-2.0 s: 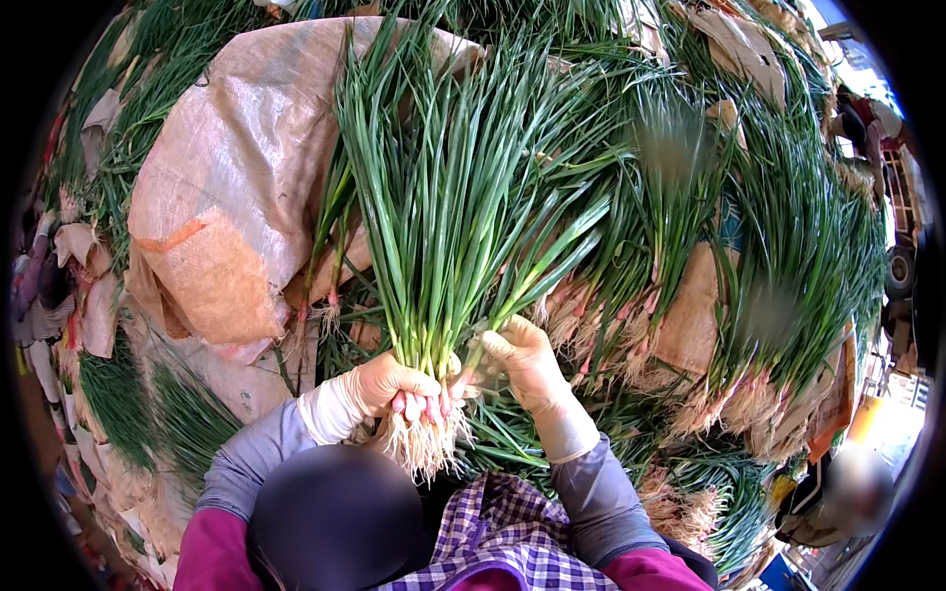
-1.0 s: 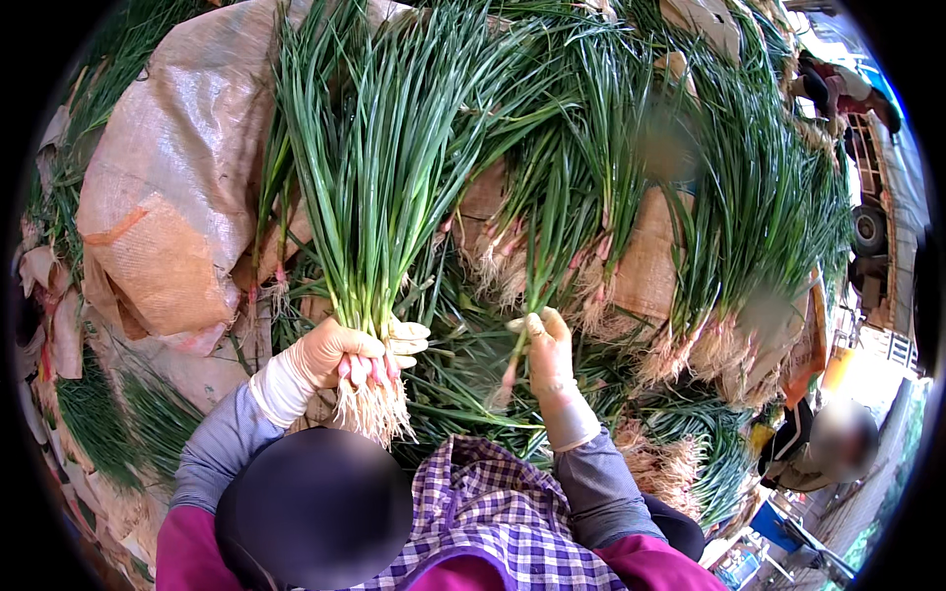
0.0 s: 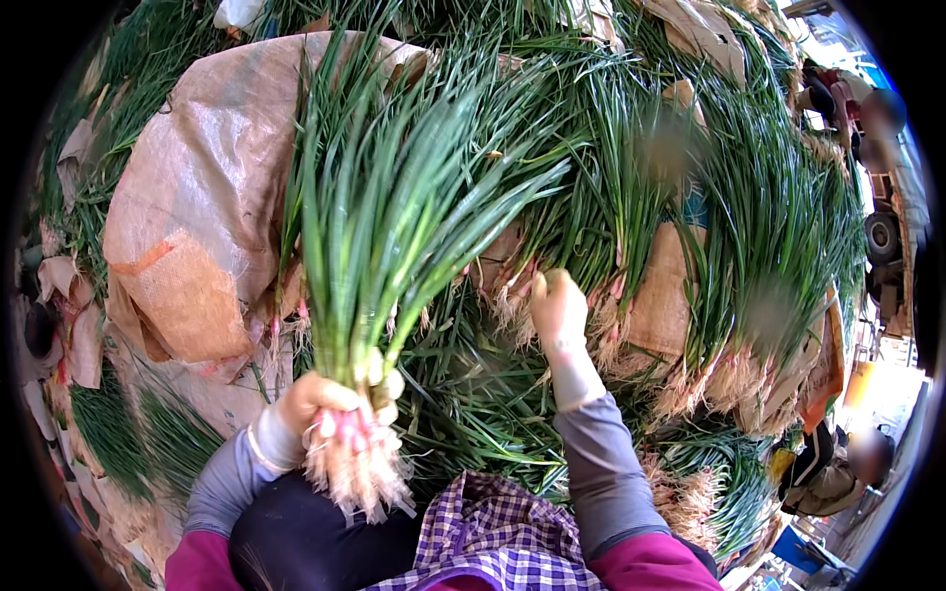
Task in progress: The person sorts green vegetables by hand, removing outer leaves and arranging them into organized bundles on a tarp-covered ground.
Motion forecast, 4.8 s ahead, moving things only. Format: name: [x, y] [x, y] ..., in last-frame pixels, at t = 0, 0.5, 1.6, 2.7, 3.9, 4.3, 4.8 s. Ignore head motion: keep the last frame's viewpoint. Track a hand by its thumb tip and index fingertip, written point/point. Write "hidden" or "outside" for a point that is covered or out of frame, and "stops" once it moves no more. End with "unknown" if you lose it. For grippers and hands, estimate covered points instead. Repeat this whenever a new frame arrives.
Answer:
bunch of green garlic stalks: [372, 266] [247, 226] [362, 254] [387, 254] stops
single green garlic stalk: hidden [577, 207] [557, 256] [500, 255] hidden hidden hidden
single green garlic stalk: hidden hidden hidden hidden [534, 253] [485, 268] hidden
left hand: [354, 406]/[380, 380] [278, 418]/[294, 380] [370, 401]/[399, 384] [399, 395]/[429, 372] [366, 378]/[416, 360] [397, 386]/[431, 365] [375, 383]/[411, 363]
right hand: [537, 273]/[548, 284] [561, 251]/[594, 242] [544, 293]/[542, 288] [471, 315]/[471, 322] [549, 291]/[535, 283] [468, 315]/[459, 304] [458, 386]/[455, 378]

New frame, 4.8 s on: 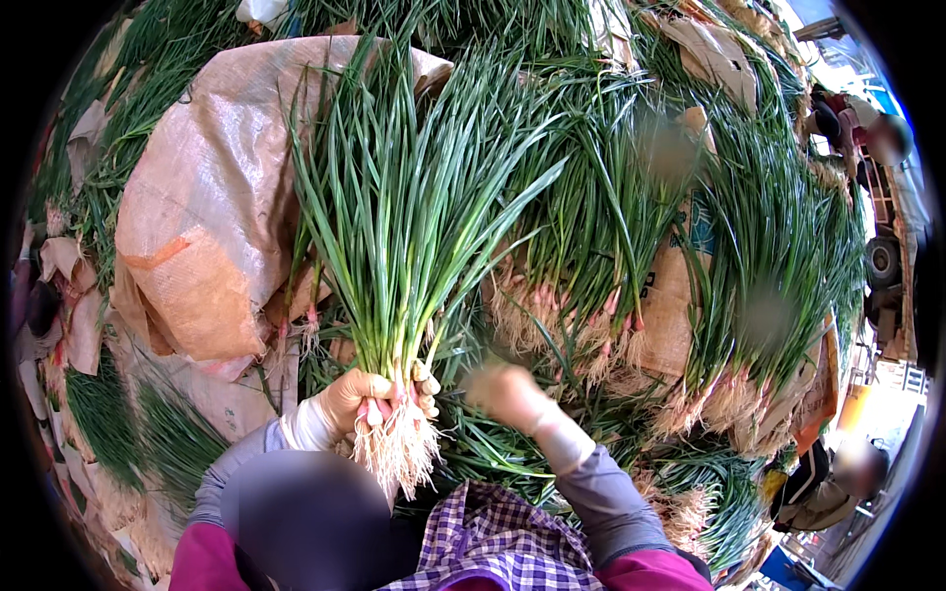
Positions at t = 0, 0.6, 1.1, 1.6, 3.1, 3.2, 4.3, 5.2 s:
bunch of green garlic stalks: [402, 269] [398, 230] [368, 237] [392, 252] [400, 258] [398, 259] [411, 261] [388, 260]
single green garlic stalk: hidden [548, 229] [531, 261] hidden hidden hidden hidden hidden
left hand: [388, 391]/[424, 372] [405, 351]/[431, 323] [368, 367]/[390, 337] [383, 367]/[422, 345] [397, 387]/[436, 352] [397, 385]/[436, 351] [404, 378]/[445, 361] [365, 383]/[413, 357]
right hand: [464, 397]/[461, 388] [541, 258]/[545, 263] [510, 302]/[509, 306] [466, 327]/[474, 331] [489, 337]/[494, 342] [501, 329]/[508, 333] [504, 375]/[506, 383] [530, 232]/[540, 233]

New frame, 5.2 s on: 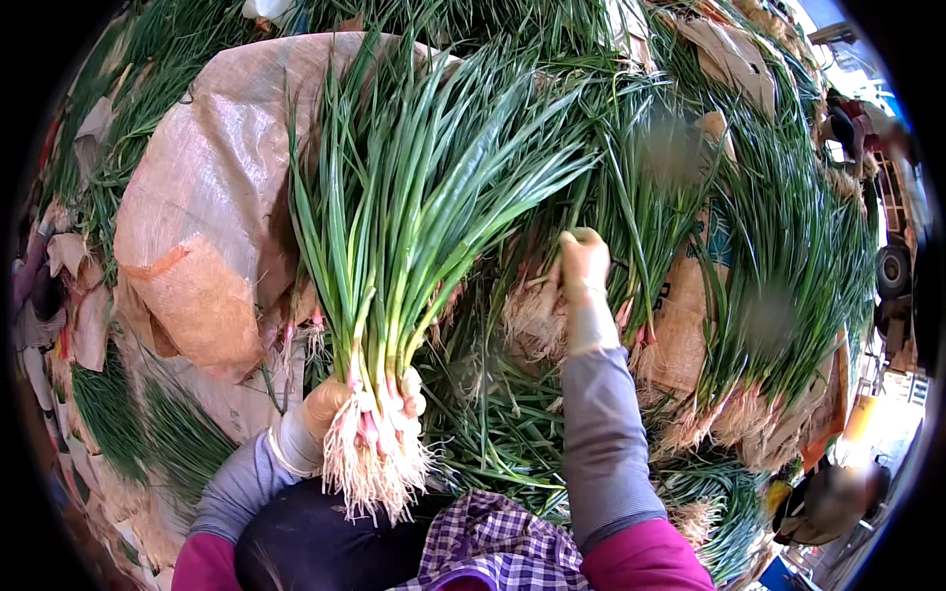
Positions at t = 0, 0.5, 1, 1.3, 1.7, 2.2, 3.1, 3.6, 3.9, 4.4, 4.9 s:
bunch of green garlic stalks: [392, 273] [421, 278] [417, 282] [420, 284] [440, 265] [410, 263] [428, 276] [415, 274] [413, 278] [402, 273] [405, 279]
single green garlic stalk: [573, 219] [503, 295] hidden hidden hidden hidden hidden hidden hidden hidden hidden
single green garlic stalk: hidden hidden hidden hidden [725, 334] [269, 204] stops
left hand: [366, 400]/[417, 373] [415, 406]/[444, 384] [385, 405]/[447, 382] [389, 394]/[449, 378] [445, 406]/[463, 396] [403, 414]/[441, 372] [417, 403]/[451, 384] [393, 396]/[446, 360] [376, 404]/[448, 364] [376, 405]/[441, 366] [379, 403]/[442, 370]
right hand: [543, 240]/[553, 241] [471, 360]/[469, 349] [541, 311]/[528, 321] [490, 342]/[479, 332] [726, 344]/[705, 309] [599, 262]/[599, 246] [468, 360]/[456, 358] [527, 349]/[543, 353] [657, 277]/[666, 275] [661, 270]/[663, 265] [683, 273]/[682, 272]

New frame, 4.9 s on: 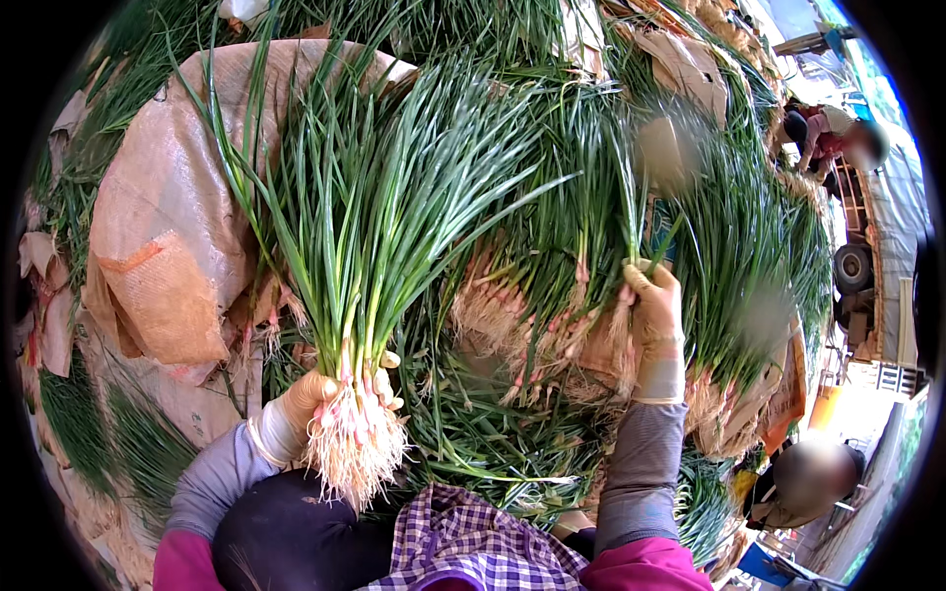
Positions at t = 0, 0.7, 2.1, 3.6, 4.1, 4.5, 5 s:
bunch of green garlic stalks: [359, 273] [386, 275] [371, 269] [360, 276] [362, 280] [360, 282] [371, 275]
single green garlic stalk: [634, 244] [503, 286] hidden hidden hidden hidden hidden
left hand: [336, 392]/[395, 362] [383, 401]/[416, 368] [348, 394]/[403, 369] [342, 395]/[390, 369] [348, 398]/[393, 376] [329, 388]/[394, 376] [329, 385]/[394, 378]
right hand: [626, 269]/[625, 268] [494, 324]/[503, 327] [502, 331]/[500, 334] [430, 373]/[427, 375] [409, 340]/[406, 347] [416, 344]/[401, 355] [412, 343]/[396, 340]

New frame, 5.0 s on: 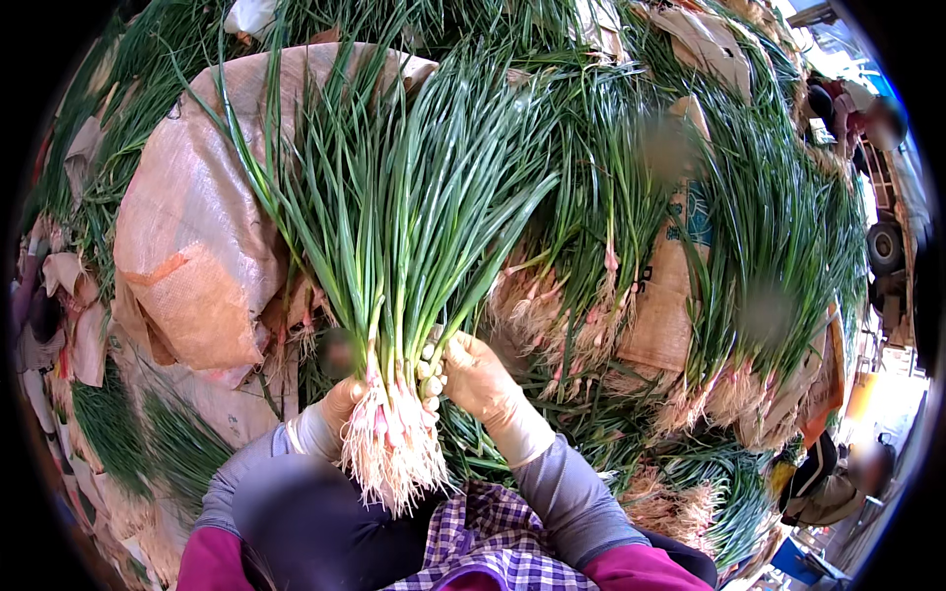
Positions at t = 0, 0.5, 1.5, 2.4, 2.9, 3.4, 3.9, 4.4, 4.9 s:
bunch of green garlic stalks: [402, 273] [374, 266] [403, 273] [368, 264] [395, 272] [395, 273] [400, 267] [401, 268] [387, 271]
single green garlic stalk: hidden hidden hidden [541, 219] [483, 298] hidden hidden hidden hidden
left hand: [362, 385]/[428, 375] [359, 390]/[406, 366] [377, 389]/[435, 372] [351, 392]/[392, 352] [389, 386]/[422, 394] [372, 382]/[422, 392] [390, 399]/[433, 380] [375, 380]/[432, 370] [366, 387]/[425, 367]
right hand: [446, 340]/[430, 337] [488, 295]/[495, 304] [451, 340]/[447, 353] [526, 241]/[523, 248] [451, 361]/[457, 359] [434, 383]/[431, 374] [442, 320]/[443, 324] [475, 338]/[481, 348] [451, 290]/[441, 296]

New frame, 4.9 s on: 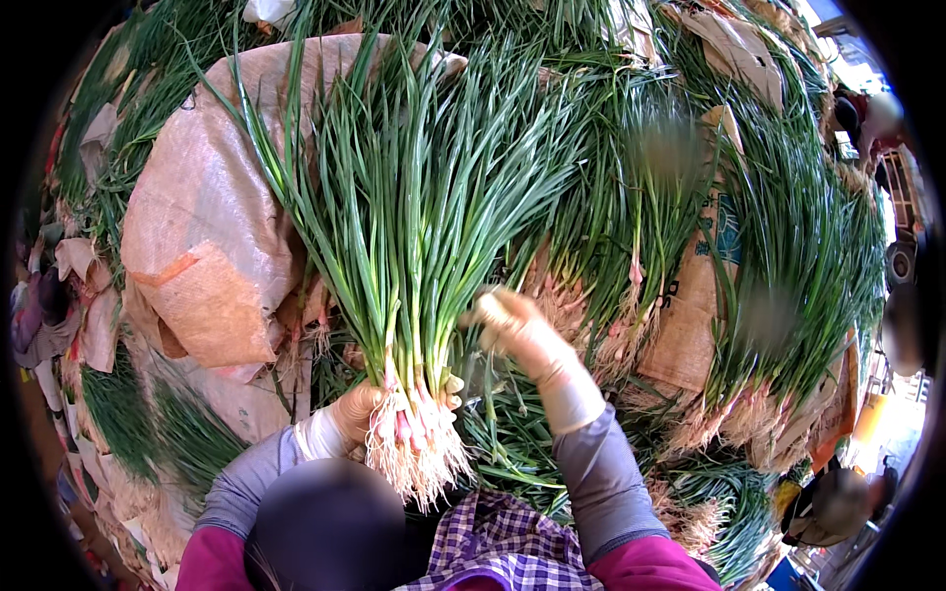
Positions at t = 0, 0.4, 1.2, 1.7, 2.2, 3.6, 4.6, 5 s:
bunch of green garlic stalks: [414, 273] [410, 273] [399, 268] [430, 275] [425, 275] [470, 322] [127, 566] [235, 455]
single green garlic stalk: hidden hidden [562, 271] [495, 310] [543, 296] hidden hidden hidden
left hand: [386, 396]/[449, 375] [386, 397]/[446, 372] [386, 401]/[428, 380] [410, 393]/[444, 402] [417, 394]/[460, 375] [517, 408]/[530, 408] outside/[166, 567] [304, 473]/[314, 477]
right hand: [481, 297]/[469, 300] [500, 405]/[506, 411] [572, 314]/[554, 303] [471, 368]/[466, 347] [526, 335]/[517, 334] [549, 425]/[553, 395] unknown

